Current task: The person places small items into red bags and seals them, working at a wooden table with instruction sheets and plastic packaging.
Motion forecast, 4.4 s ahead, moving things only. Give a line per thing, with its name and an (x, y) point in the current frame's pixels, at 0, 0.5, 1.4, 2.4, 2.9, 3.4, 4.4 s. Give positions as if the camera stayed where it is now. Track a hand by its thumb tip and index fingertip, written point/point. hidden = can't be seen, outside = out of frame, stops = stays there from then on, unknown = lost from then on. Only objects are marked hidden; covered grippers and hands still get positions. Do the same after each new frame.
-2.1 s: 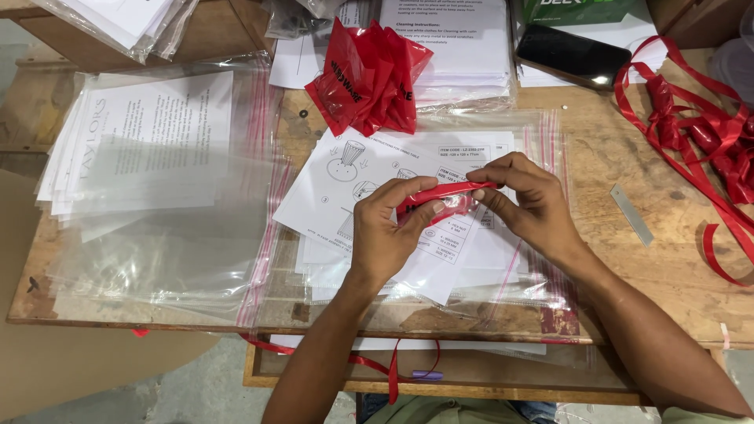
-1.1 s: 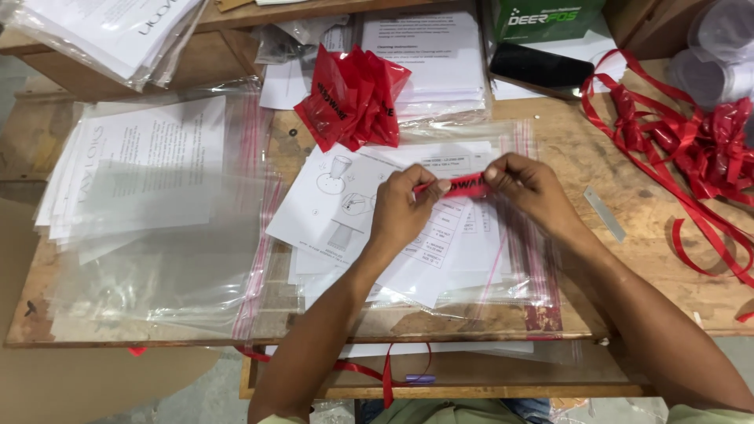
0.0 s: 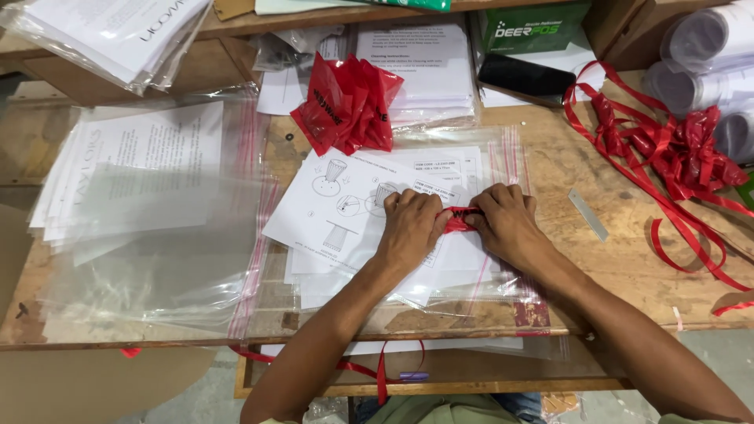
small red hardware bag: (458, 219) (458, 214) (470, 207) (466, 242) (470, 245) (476, 246) (445, 273)
left hand: (450, 214)/(438, 213) (450, 210)/(439, 206) (459, 222)/(457, 207) (457, 237)/(446, 250) (467, 245)/(460, 233) (467, 247)/(453, 247) (414, 297)/(422, 274)
right hand: (471, 220)/(472, 209) (474, 216)/(477, 203) (486, 206)/(479, 199) (479, 229)/(469, 231) (488, 242)/(476, 237) (483, 245)/(494, 234) (437, 290)/(428, 278)

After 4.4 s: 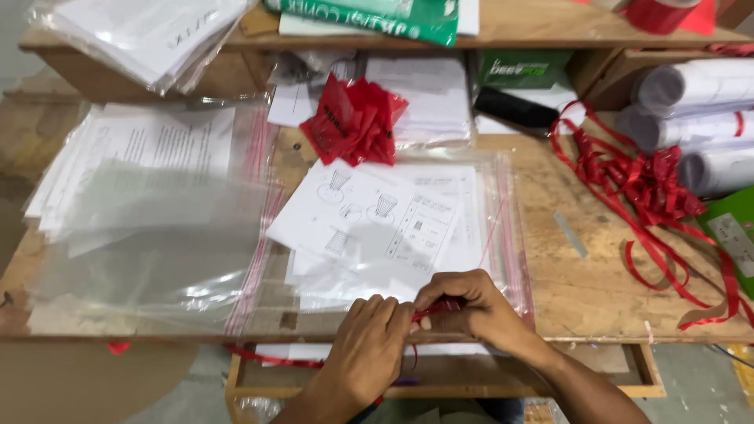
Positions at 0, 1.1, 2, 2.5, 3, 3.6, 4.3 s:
small red hardware bag: (434, 307) (327, 337) (450, 341) (430, 297) (406, 325) (406, 318) (419, 308)
long red ribbon: (295, 363) (351, 390) (347, 347) (319, 353) (282, 377) (295, 368) (347, 339)
left hand: (402, 330)/(411, 307) (313, 358)/(337, 347) (434, 360)/(441, 329) (416, 312)/(417, 315) (419, 330)/(417, 342) (420, 333)/(418, 335) (432, 337)/(435, 318)
right hand: (426, 324)/(417, 312) (405, 363)/(390, 351) (458, 322)/(434, 314) (440, 331)/(428, 317) (430, 327)/(418, 313) (442, 294)/(424, 300) (447, 281)/(433, 290)

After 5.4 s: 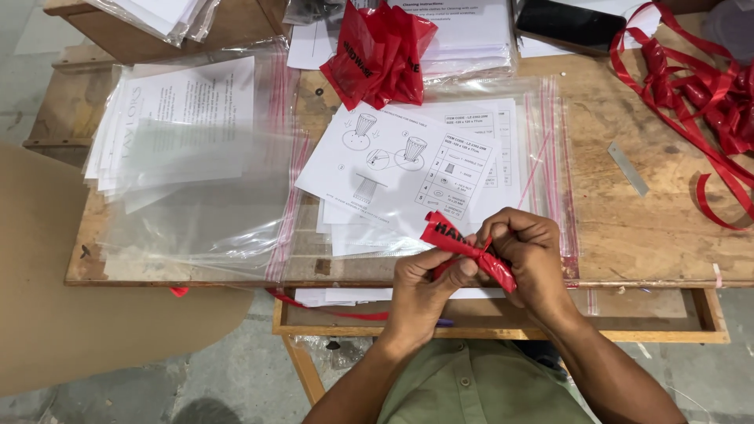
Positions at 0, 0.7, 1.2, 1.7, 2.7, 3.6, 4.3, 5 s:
small red hardware bag: (471, 251) (465, 226) (472, 207) (444, 203) (447, 219) (452, 226) (455, 220) (456, 221)
long red ribbon: (365, 316) (357, 303) (357, 305) (276, 302) (325, 324) (336, 326) (281, 309) (282, 316)
left hand: (470, 263)/(475, 246) (451, 233)/(464, 245) (463, 208)/(473, 212) (457, 205)/(465, 214) (450, 226)/(447, 213) (440, 230)/(446, 217) (452, 220)/(457, 227) (455, 218)/(460, 222)
right hand: (490, 232)/(485, 239) (472, 248)/(465, 242) (479, 239)/(475, 214) (471, 229)/(463, 207) (452, 209)/(445, 207) (447, 209)/(450, 205) (467, 233)/(466, 219) (468, 218)/(462, 211)

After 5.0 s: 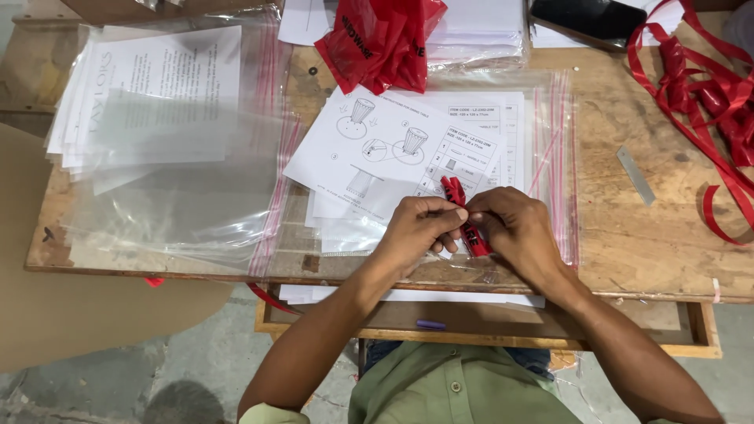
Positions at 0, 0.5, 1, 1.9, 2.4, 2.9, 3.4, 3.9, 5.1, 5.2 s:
small red hardware bag: (464, 217) (464, 222) (470, 233) (458, 233) (452, 233) (462, 243) (464, 242) (460, 234) (491, 197) (509, 189)
long red ribbon: (277, 304) (309, 316) (301, 313) (321, 300) (342, 289) (337, 296) (326, 302) (295, 306) (475, 232) (487, 226)
left hand: (463, 214)/(467, 218) (454, 221)/(466, 225) (452, 233)/(460, 234) (450, 234)/(464, 227) (448, 236)/(449, 219) (448, 246)/(457, 225) (443, 229)/(453, 233) (446, 236)/(454, 233) (462, 246)/(465, 241) (470, 248)/(475, 240)
right hand: (477, 215)/(471, 207) (481, 218)/(481, 217) (494, 224)/(502, 228) (468, 244)/(455, 214) (460, 221)/(452, 216) (459, 228)/(449, 229) (463, 247)/(457, 226) (460, 243)/(462, 228) (504, 234)/(491, 198) (526, 216)/(511, 185)

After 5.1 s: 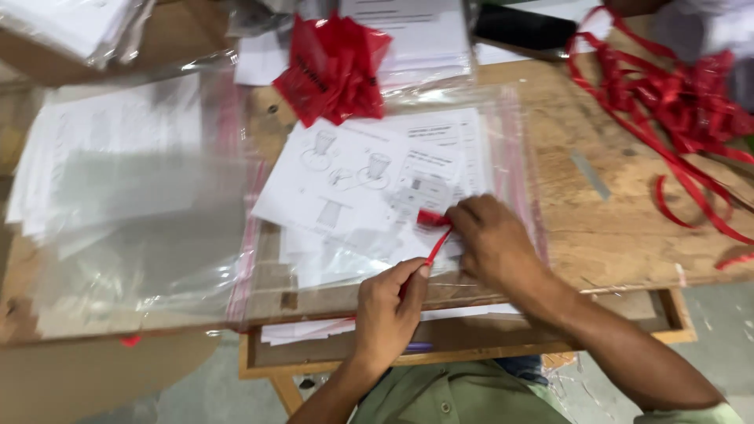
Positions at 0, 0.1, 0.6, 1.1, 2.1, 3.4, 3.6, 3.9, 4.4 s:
small red hardware bag: (441, 218) (456, 208) (621, 70) (583, 97) stops
long red ribbon: (436, 250) (444, 243) (483, 226) (473, 211) (530, 248) (550, 260) (538, 256) (544, 247) (555, 248)
flat metal blade: (590, 175) (590, 175) (590, 175) (560, 152) (592, 262) (598, 310) (591, 301) (582, 286) (591, 304)
left hand: (424, 267)/(427, 260) (432, 267)/(436, 258) (437, 286)/(437, 273) (477, 297)/(481, 288) (553, 316)/(556, 310) (608, 329)/(598, 315) (604, 318)/(593, 308) (598, 306)/(596, 298) (602, 319)/(599, 310)
right hand: (464, 247)/(447, 215) (482, 227)/(463, 200) (629, 80)/(623, 71) (557, 189)/(567, 159) (612, 295)/(614, 272) (619, 320)/(617, 324) (614, 313)/(613, 317) (597, 312)/(597, 306) (598, 313)/(601, 312)

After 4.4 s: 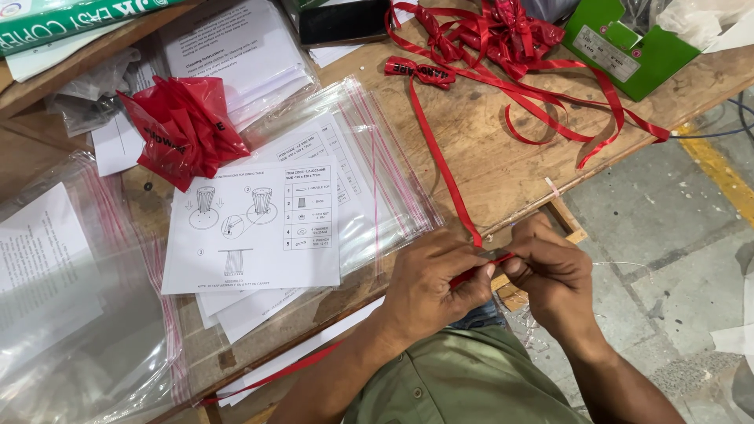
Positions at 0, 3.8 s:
long red ribbon: (459, 210) (398, 109)
flat metal blade: (500, 253) (401, 206)
left hand: (491, 273)/(485, 266) (256, 412)/(261, 396)
right hand: (497, 264)/(499, 262) (455, 45)/(459, 37)

